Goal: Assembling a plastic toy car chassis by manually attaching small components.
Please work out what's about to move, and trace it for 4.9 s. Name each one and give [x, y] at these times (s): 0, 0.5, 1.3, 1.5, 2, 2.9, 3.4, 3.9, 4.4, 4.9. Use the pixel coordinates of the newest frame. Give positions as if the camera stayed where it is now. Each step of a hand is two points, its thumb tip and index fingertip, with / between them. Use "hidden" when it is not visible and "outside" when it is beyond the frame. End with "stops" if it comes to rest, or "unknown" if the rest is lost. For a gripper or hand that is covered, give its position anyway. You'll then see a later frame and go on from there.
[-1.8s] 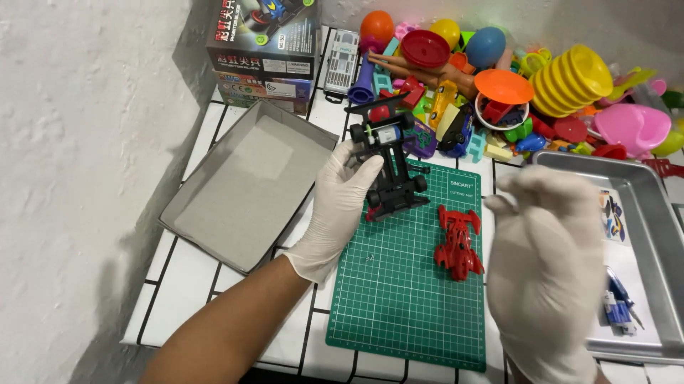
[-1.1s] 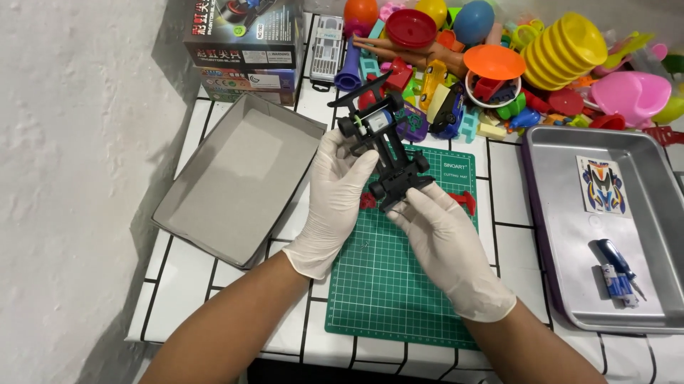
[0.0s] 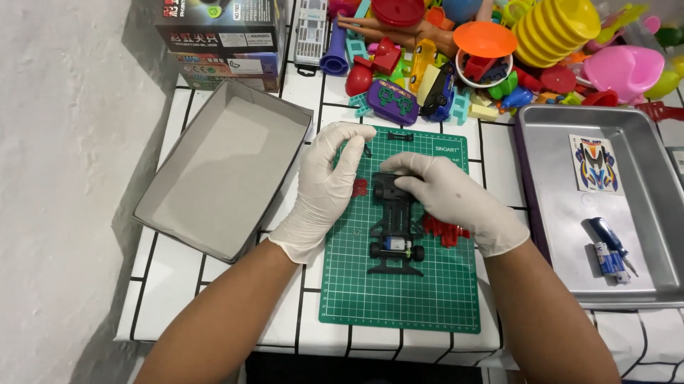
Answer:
small red roller ring: hidden hidden hidden hidden hidden hidden [365, 180] [402, 174] [403, 177] [425, 179]
left hand: [360, 135]/[373, 131] [360, 137]/[376, 136] [361, 141]/[376, 140] [361, 141]/[376, 141] [361, 142]/[376, 143] [363, 185]/[358, 178] [361, 179]/[357, 181] [402, 172]/[399, 172] [404, 173]/[402, 173] [396, 212]/[404, 159]
right hand: [398, 180]/[381, 168] [396, 182]/[388, 177] [396, 199]/[394, 195] [397, 196]/[393, 192] [398, 194]/[392, 190] [425, 164]/[411, 157] [421, 165]/[410, 157] [399, 182]/[400, 159] [400, 180]/[398, 167] [427, 183]/[423, 176]

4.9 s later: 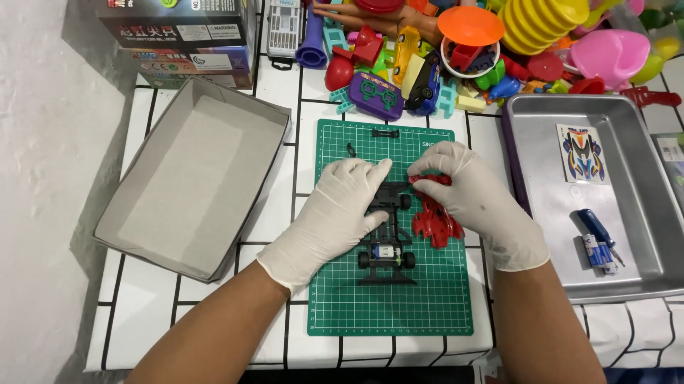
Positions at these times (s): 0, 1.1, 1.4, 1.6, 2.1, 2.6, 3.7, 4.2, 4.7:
small red roller ring: hidden hidden hidden hidden hidden hidden [347, 188] [364, 170] [373, 184]
left hand: [383, 214]/[390, 158] [380, 209]/[391, 161] [380, 205]/[394, 158] [380, 205]/[394, 157] [379, 206]/[394, 159] [381, 208]/[390, 166] [347, 192]/[344, 190] [364, 177]/[365, 166] [369, 190]/[372, 161]
right hand: [415, 183]/[410, 176] [409, 185]/[401, 178] [409, 185]/[405, 179] [417, 189]/[415, 183] [413, 183]/[405, 176] [416, 177]/[409, 166] [419, 168]/[411, 159] [391, 181]/[386, 162] [368, 190]/[362, 178]

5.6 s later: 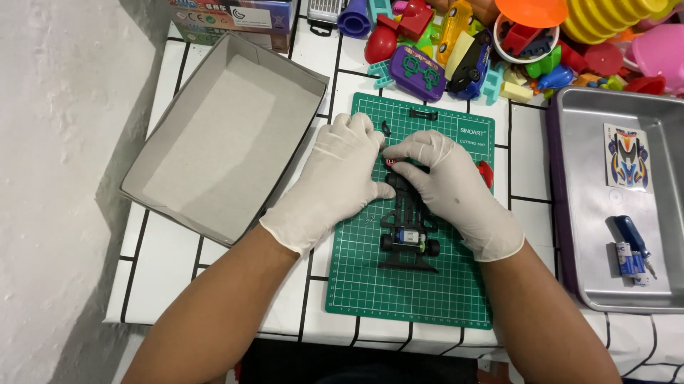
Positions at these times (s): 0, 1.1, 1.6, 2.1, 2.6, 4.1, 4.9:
left hand: [389, 194]/[374, 154] [389, 195]/[380, 118] [389, 194]/[380, 119] [385, 193]/[379, 129] [372, 170]/[363, 168] [417, 262]/[455, 209] [413, 259]/[448, 218]
right hand: [394, 164]/[384, 157] [391, 165]/[380, 160] [404, 168]/[395, 163] [427, 159]/[418, 150] [449, 154]/[440, 139] [443, 286]/[442, 269] [439, 279]/[438, 264]

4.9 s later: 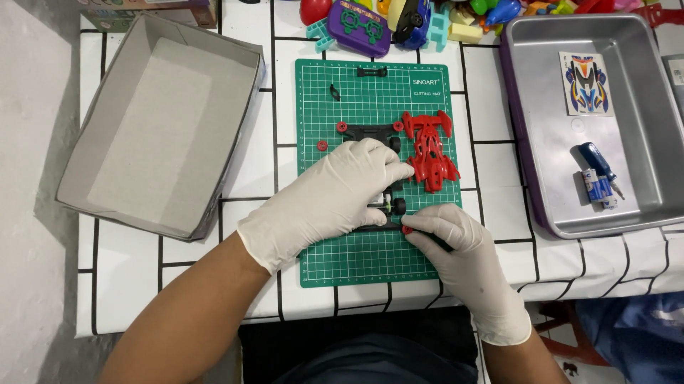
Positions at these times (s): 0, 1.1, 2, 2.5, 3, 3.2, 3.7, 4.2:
small red roller ring: [322, 146] hidden hidden [348, 241] [344, 244] [355, 234] [346, 236] [345, 235]
left hand: [380, 222]/[408, 174] [386, 178]/[392, 158] [320, 153]/[322, 156] [343, 240]/[350, 233] [347, 247]/[347, 243] [328, 232]/[333, 218] [340, 239]/[337, 203] [341, 240]/[336, 195]
right hand: [409, 237]/[404, 222] [422, 243]/[429, 220] [427, 239]/[425, 225] [387, 250]/[390, 237] [345, 243]/[349, 236] [356, 232]/[357, 221] [353, 232]/[349, 222] [350, 234]/[349, 222]

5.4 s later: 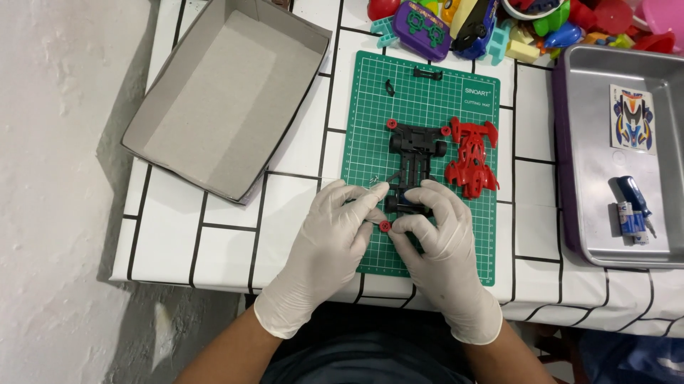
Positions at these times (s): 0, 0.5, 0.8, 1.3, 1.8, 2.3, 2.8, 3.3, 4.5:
tiny metal screw: hidden hidden hidden hidden hidden hidden [391, 176] [453, 108] [461, 132]
left hand: [366, 222]/[382, 184] [365, 224]/[382, 183] [364, 216]/[370, 177] [362, 174]/[366, 179] [359, 173]/[363, 183] [370, 172]/[362, 177] [388, 174]/[391, 177] [451, 109]/[454, 98] [457, 135]/[469, 120]
right hand: [391, 225]/[401, 226] [392, 225]/[399, 224] [396, 226]/[399, 210] [422, 223]/[421, 201] [423, 220]/[422, 202] [421, 220]/[420, 201] [424, 219]/[427, 202] [448, 126]/[458, 112] [451, 133]/[462, 131]

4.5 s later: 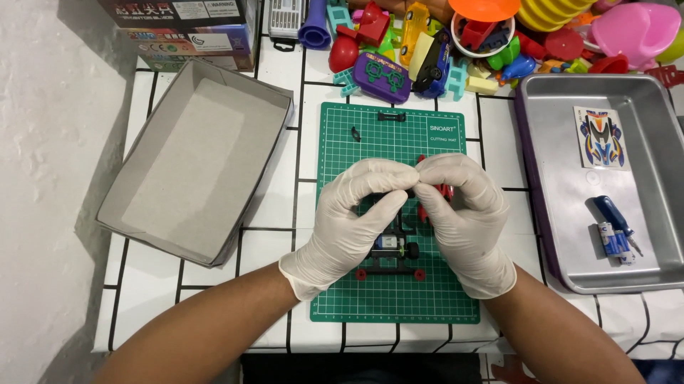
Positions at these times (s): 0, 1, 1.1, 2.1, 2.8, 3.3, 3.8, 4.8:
tiny metal screw: [415, 183] [408, 187] [408, 188] [419, 169] [415, 171] stops
left hand: [408, 189]/[416, 175] [404, 182]/[410, 180] [405, 184]/[410, 181] [405, 206]/[400, 150] [396, 197]/[391, 182] stops
right hand: [408, 182]/[418, 180] [406, 188]/[413, 180] [405, 189]/[412, 183] [422, 173]/[424, 168] [419, 173]/[417, 171] stops

